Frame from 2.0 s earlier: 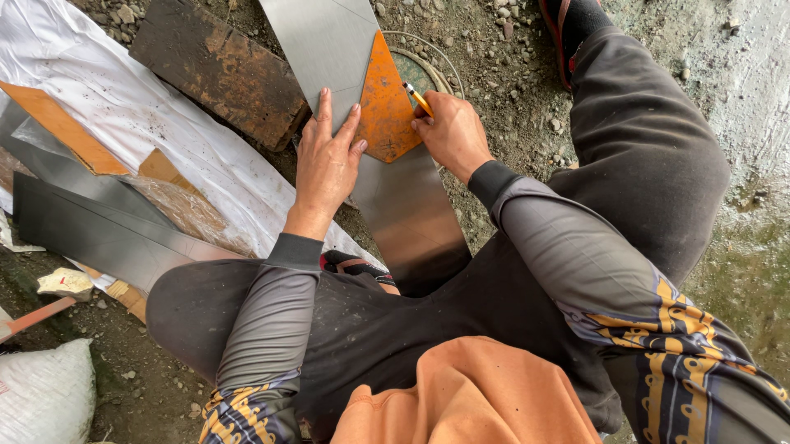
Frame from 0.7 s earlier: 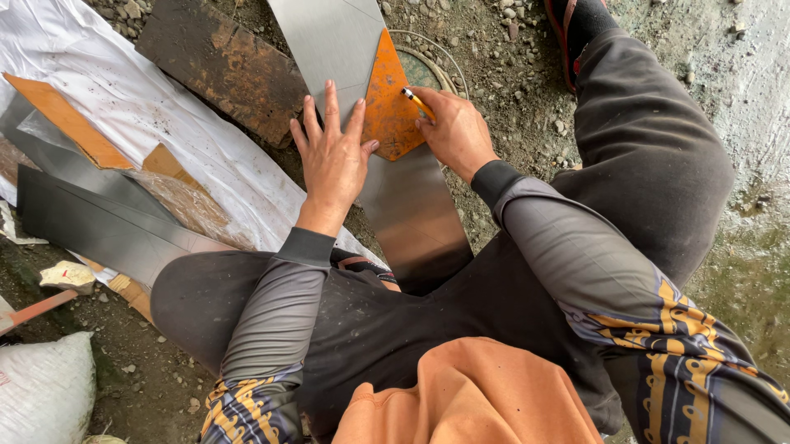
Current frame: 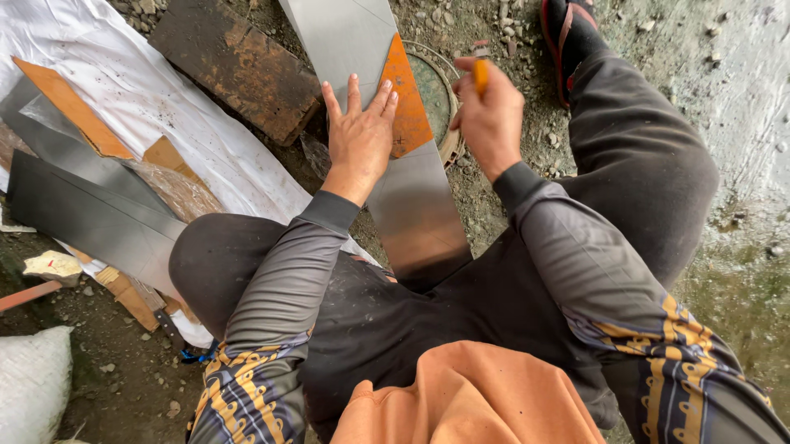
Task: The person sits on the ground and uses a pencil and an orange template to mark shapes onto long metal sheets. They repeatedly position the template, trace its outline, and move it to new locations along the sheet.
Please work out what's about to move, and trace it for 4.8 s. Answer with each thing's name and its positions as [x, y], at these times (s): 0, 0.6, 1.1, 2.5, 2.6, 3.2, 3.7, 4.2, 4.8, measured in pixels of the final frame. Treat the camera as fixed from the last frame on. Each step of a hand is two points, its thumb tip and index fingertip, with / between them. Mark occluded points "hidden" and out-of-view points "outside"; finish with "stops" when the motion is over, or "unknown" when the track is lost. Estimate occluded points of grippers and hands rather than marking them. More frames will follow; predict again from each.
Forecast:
orange template: [405, 105] [405, 101] [406, 98] [405, 89] [402, 86] [380, 110] [378, 126] [379, 128] [385, 112]
yellow pencil: [480, 72] [452, 152] [440, 150] [380, 208] [384, 213] [356, 47] [320, 91] [326, 90] [339, 3]
left hand: [377, 127]/[392, 92] [381, 118]/[388, 86] [384, 117]/[389, 84] [399, 116]/[392, 116] [399, 118]/[393, 117] [368, 133]/[378, 98] [372, 137]/[385, 108] [375, 137]/[393, 113] [373, 141]/[386, 107]
right hand: [461, 83]/[459, 68] [438, 144]/[440, 147] [426, 143]/[430, 147] [381, 199]/[375, 183] [379, 204]/[376, 189] [343, 68]/[351, 63] [315, 105]/[325, 99] [324, 102]/[335, 95] [335, 21]/[343, 7]

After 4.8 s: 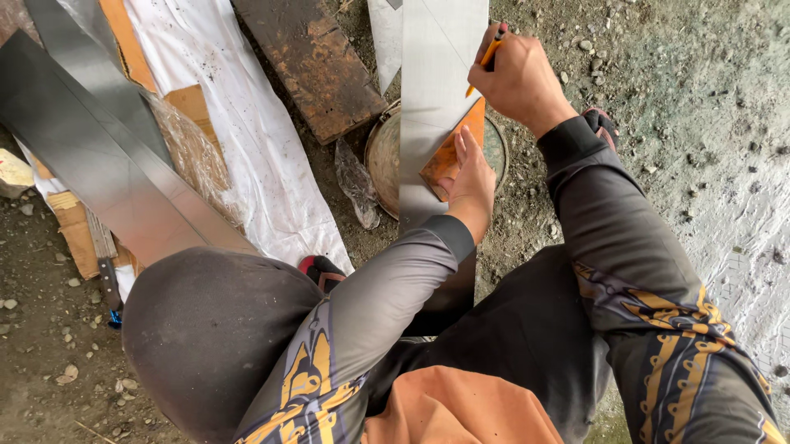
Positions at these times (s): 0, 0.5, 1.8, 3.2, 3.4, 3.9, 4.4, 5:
orange template: [452, 153] [452, 148] [449, 247] [405, 232] [417, 227] [483, 194] [610, 180] [649, 178]
yellow pencil: [486, 57] [484, 70] [538, 155] [469, 208] [477, 209] [545, 204] [655, 218] [670, 206]
long metal sheet: [428, 130] [428, 130] [425, 144] [114, 145] [118, 173] [99, 146] stops
upturned dirty bucket: [389, 163] [389, 163] [389, 163] [389, 163] [389, 163] [389, 163] [435, 154] [437, 135]
left hand: [435, 173]/[456, 149] [436, 172]/[456, 147] [414, 245]/[390, 215] [95, 236]/[114, 241] [106, 259]/[126, 267] [201, 187]/[198, 184] [376, 198]/[377, 199] [373, 175]/[373, 180]
right hand: [475, 69]/[486, 61] [476, 83]/[488, 84] [519, 154]/[527, 156] [439, 191]/[438, 187] [448, 192]/[447, 191] [523, 172]/[514, 173] [650, 178]/[635, 172] [669, 181]/[655, 176]

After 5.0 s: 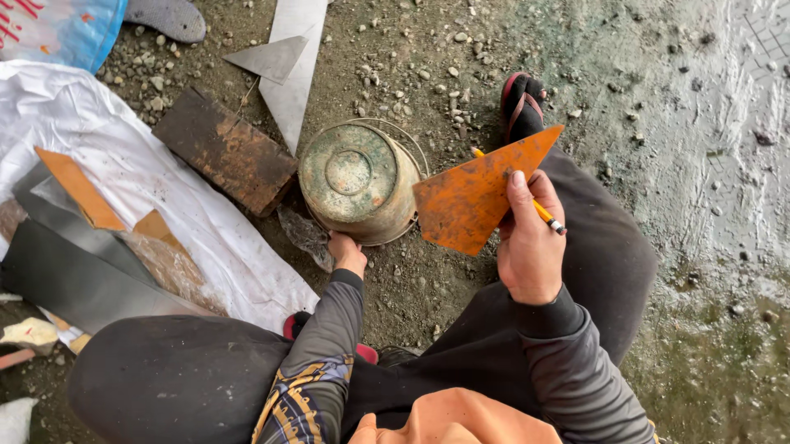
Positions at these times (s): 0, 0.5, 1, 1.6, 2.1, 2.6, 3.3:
orange template: [475, 195] [498, 196] [497, 174] [345, 275] outside [77, 340] [43, 273]
yellow pencil: [531, 201] [542, 202] [539, 183] [405, 276] [303, 439] [262, 220] [92, 250]
upturned dirty bucket: [358, 180] [402, 108] [519, 39] stops
left hand: [328, 231]/[334, 233] [366, 150]/[361, 147] [449, 140]/[446, 139] [301, 273]/[325, 204] outside [54, 321]/[53, 313] [191, 344]/[186, 339]
right hand: [518, 177]/[506, 176] [537, 187]/[524, 180] [537, 177]/[525, 169] [376, 249]/[366, 249] outside/[294, 411] [241, 240]/[249, 219] [94, 253]/[60, 242]

